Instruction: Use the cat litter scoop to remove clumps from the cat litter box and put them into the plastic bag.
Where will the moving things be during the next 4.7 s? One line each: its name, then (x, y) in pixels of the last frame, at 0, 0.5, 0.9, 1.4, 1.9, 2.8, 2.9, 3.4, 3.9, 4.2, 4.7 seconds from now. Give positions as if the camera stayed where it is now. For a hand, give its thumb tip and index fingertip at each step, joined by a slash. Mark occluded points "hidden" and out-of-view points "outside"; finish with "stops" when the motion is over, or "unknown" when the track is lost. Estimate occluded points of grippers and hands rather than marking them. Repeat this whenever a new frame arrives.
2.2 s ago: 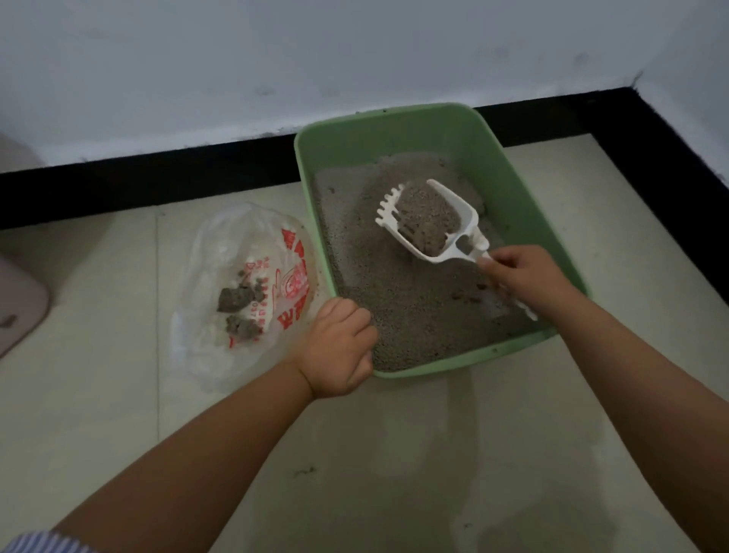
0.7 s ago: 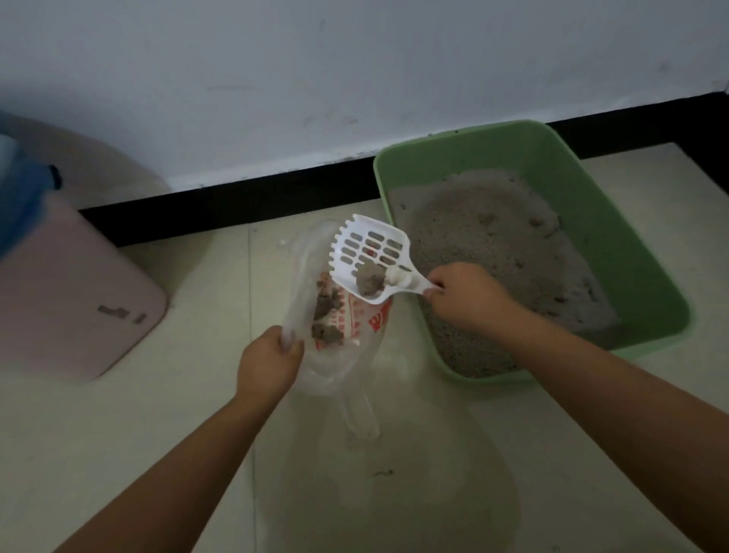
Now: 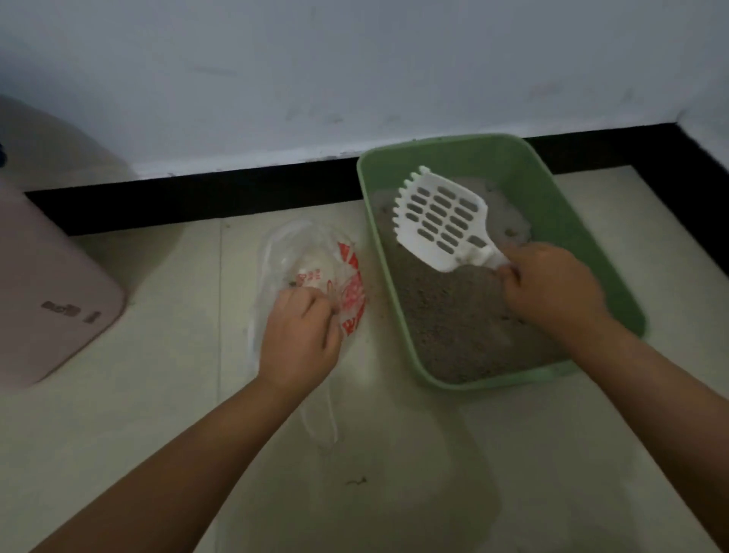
white slotted litter scoop: (453, 230) (530, 299) (478, 271) (467, 226) (474, 255) (544, 285) (550, 288) (516, 259) (515, 233) (528, 219) (502, 250)
left hand: (332, 312)/(330, 318) (432, 350)/(414, 353) (433, 346)/(416, 349) (430, 347)/(412, 351) (427, 349)/(411, 351) (428, 351)/(413, 351) (428, 349)/(414, 350) (430, 347)/(412, 351) (429, 348)/(413, 351) (428, 349)/(412, 352) (432, 353)/(413, 357)
right hand: (506, 264)/(509, 267) (558, 304)/(590, 322) (484, 277)/(493, 306) (478, 254)/(496, 278) (502, 283)/(511, 307) (553, 286)/(551, 314) (561, 287)/(564, 307) (522, 261)/(524, 282) (529, 251)/(540, 281) (545, 253)/(555, 280) (530, 279)/(536, 301)

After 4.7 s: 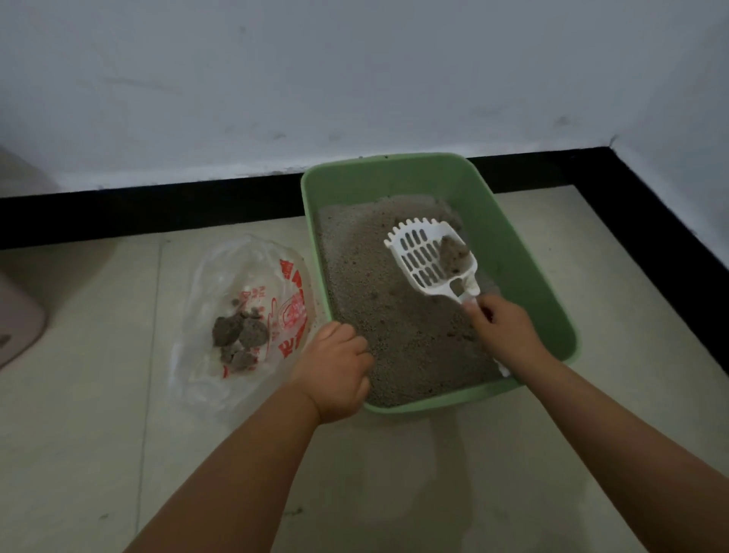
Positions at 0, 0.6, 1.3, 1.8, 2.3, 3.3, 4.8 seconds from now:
white slotted litter scoop: (441, 267) (380, 278) (295, 272) (519, 258) (488, 266) (480, 334) (444, 291)
left hand: (366, 374)/(349, 378) (256, 357)/(244, 314) (177, 361)/(166, 347) (372, 363)/(355, 374) (369, 371)/(355, 378) (370, 371)/(356, 378) (363, 368)/(352, 374)
right hand: (467, 296)/(474, 317) (410, 304)/(425, 328) (354, 297)/(353, 284) (559, 260)/(562, 268) (515, 266)/(509, 258) (501, 325)/(538, 317) (484, 317)/(497, 338)

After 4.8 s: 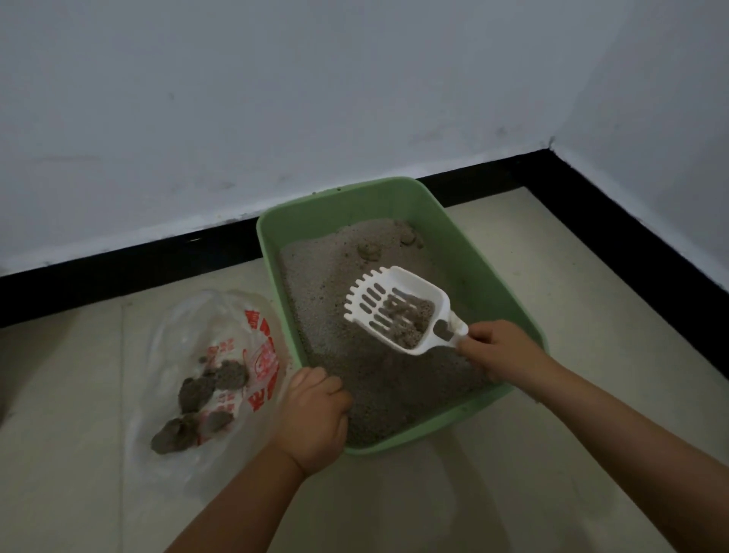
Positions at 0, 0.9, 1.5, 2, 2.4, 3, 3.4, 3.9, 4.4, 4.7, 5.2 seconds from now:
white slotted litter scoop: (410, 316) (395, 322) (220, 360) (454, 306) (462, 303) (475, 338) (455, 285) (463, 307) (482, 333) (459, 346) (409, 388)
left hand: (341, 408)/(331, 415) (308, 411)/(307, 398) (151, 424)/(140, 446) (303, 376)/(297, 372) (345, 366)/(326, 393) (342, 376)/(323, 403) (342, 376)/(320, 402) (344, 375)/(322, 399) (343, 372)/(322, 396) (341, 372)/(324, 397) (338, 364)/(326, 389)
right hand: (452, 336)/(467, 356) (425, 347)/(442, 370) (275, 385)/(279, 373) (467, 316)/(520, 320) (479, 305)/(489, 302) (486, 336)/(519, 319) (469, 290)/(471, 279) (489, 300)/(497, 293) (496, 312)/(505, 301) (481, 338)/(502, 319) (419, 393)/(442, 385)

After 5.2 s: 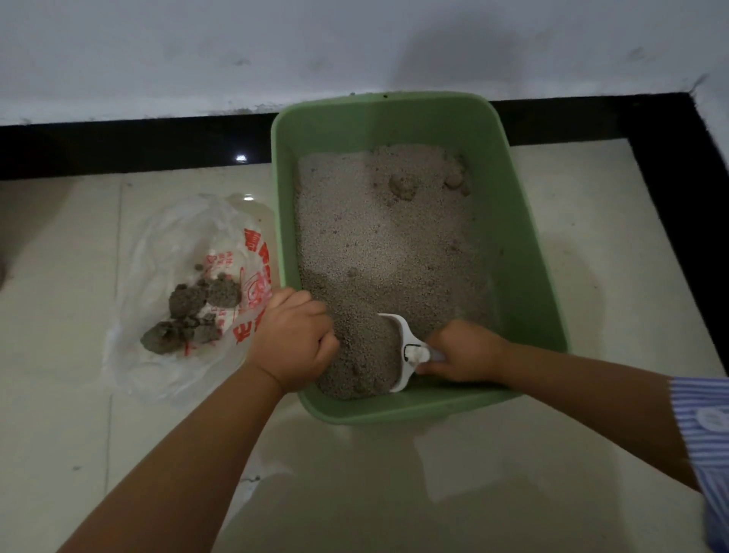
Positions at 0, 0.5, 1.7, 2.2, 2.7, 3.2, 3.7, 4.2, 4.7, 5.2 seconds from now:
white slotted litter scoop: (403, 352) (379, 354) (443, 326) (402, 343) (378, 354) (370, 356) (372, 358) (412, 302) (418, 292) (442, 290)
right hand: (411, 362)/(438, 358) (406, 369)/(434, 368) (473, 322)/(491, 308) (432, 344)/(458, 334) (408, 362)/(440, 356) (408, 363)/(439, 357) (409, 368)/(441, 363) (447, 332)/(483, 332) (442, 322)/(475, 333) (472, 316)/(499, 325)

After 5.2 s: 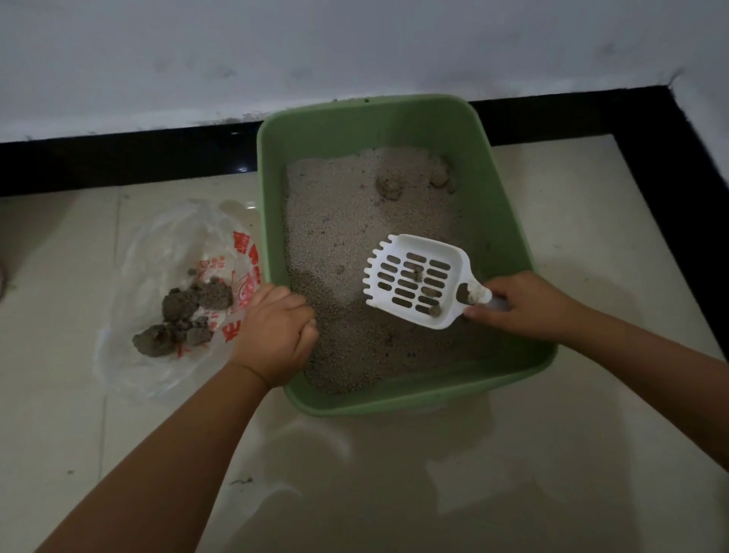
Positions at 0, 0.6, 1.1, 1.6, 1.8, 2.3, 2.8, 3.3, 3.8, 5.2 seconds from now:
white slotted litter scoop: (428, 284) (471, 275) (453, 241) (466, 287) (467, 299) (428, 319) (366, 343) (411, 281) (438, 321) (424, 264)
right hand: (459, 308)/(486, 316) (497, 258)/(526, 250) (473, 211)/(452, 196) (478, 246)/(468, 241) (475, 261)/(469, 255) (444, 278)/(441, 279) (405, 331)/(405, 338) (442, 307)/(456, 313) (461, 319)/(493, 351) (448, 286)/(457, 312)

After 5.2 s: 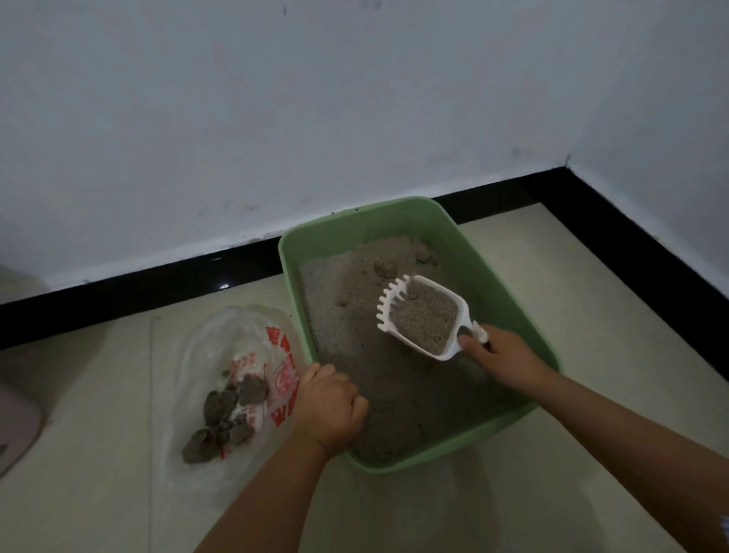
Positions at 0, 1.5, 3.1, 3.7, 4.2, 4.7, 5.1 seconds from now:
white slotted litter scoop: (433, 322) (392, 294) (257, 368) (394, 389) (355, 343) (354, 301) (384, 303)
left hand: (359, 388)/(343, 413) (359, 392)/(346, 417) (181, 396)/(163, 379) (327, 361)/(318, 371) (335, 360)/(324, 373) stops
right hand: (457, 335)/(471, 356) (411, 304)/(428, 328) (312, 405)/(310, 389) (411, 386)/(408, 386) (360, 347)/(361, 351) (364, 325)/(377, 332) (401, 330)/(413, 337)

